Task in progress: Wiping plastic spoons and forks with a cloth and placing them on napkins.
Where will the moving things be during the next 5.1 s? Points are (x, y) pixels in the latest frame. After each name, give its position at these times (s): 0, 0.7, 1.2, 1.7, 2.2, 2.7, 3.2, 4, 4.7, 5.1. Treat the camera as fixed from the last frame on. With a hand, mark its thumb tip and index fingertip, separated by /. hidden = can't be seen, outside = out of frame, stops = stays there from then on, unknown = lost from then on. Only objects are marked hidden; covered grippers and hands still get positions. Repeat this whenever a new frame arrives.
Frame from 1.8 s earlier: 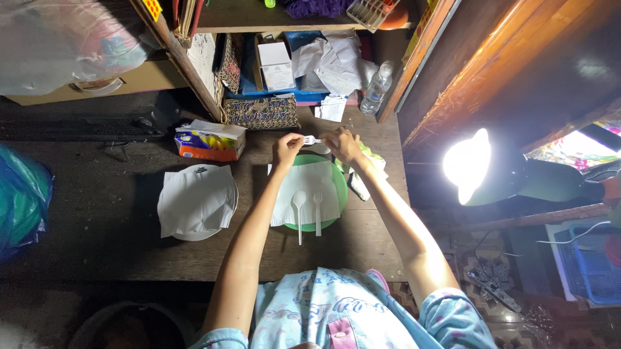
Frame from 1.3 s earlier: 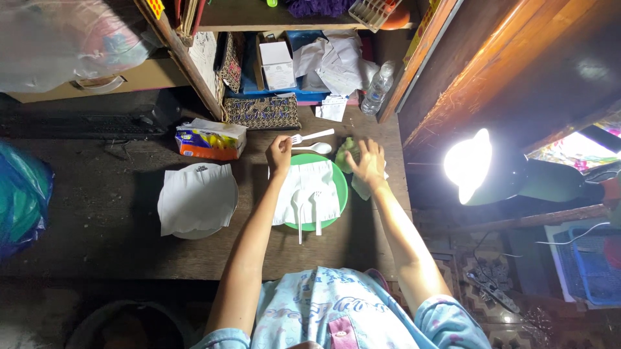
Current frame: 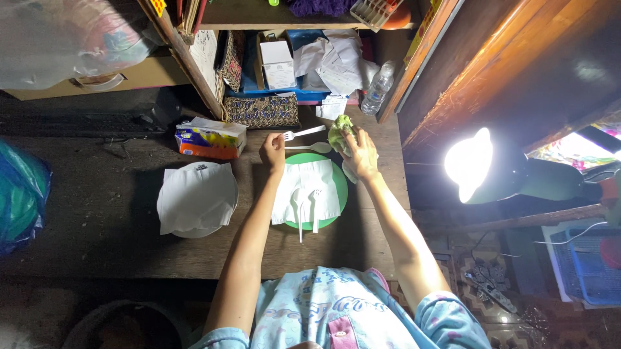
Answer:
white plastic fork: (304, 133) (313, 136) (313, 138) (313, 138) (316, 137) (311, 137) (316, 136) (318, 137) (312, 138) (310, 148)
left hand: (284, 133)/(284, 132) (298, 136)/(299, 134) (294, 138)/(294, 136) (294, 138)/(295, 136) (295, 138)/(295, 136) (298, 137)/(299, 134) (297, 135)/(298, 132) (297, 136)/(299, 134) (302, 137)/(304, 134) (296, 131)/(296, 129)
right hand: (337, 148)/(341, 130) (333, 158)/(331, 144) (333, 157)/(331, 142) (336, 155)/(331, 144) (340, 152)/(337, 145) (331, 157)/(329, 145) (337, 160)/(335, 145) (347, 157)/(346, 145) (333, 158)/(331, 144) (349, 152)/(349, 135)

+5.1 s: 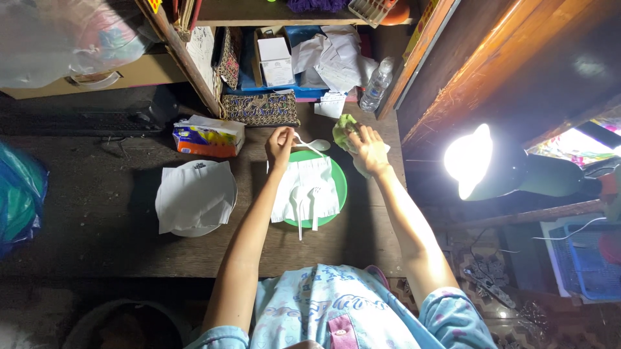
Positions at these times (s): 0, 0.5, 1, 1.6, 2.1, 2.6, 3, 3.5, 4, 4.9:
white plastic fork: (309, 146) (307, 132) (314, 133) (306, 135) (313, 135) (306, 137) (311, 136) stops
green and white cloth: (349, 137) (329, 138) (344, 141) (325, 142) (342, 142) (326, 143) (335, 142) stops
right hand: (347, 150)/(347, 133) (327, 149)/(328, 136) (344, 153)/(344, 139) (327, 160)/(322, 143) (344, 158)/(341, 142) (327, 161)/(324, 145) (338, 157)/(335, 142) (336, 157)/(332, 142) (335, 156)/(334, 143) (332, 159)/(328, 143)

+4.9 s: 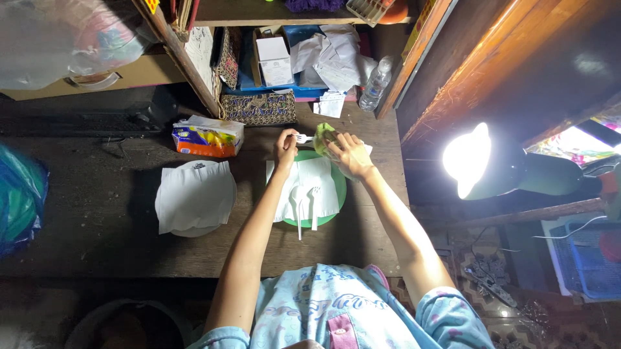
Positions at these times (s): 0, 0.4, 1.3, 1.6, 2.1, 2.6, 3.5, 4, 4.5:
right hand: (331, 158)/(327, 142) (341, 157)/(337, 141) (339, 156)/(336, 141) (341, 159)/(337, 144) (325, 154)/(326, 141) (338, 152)/(334, 139) (343, 156)/(341, 140) (325, 157)/(323, 141) (343, 158)/(338, 140)

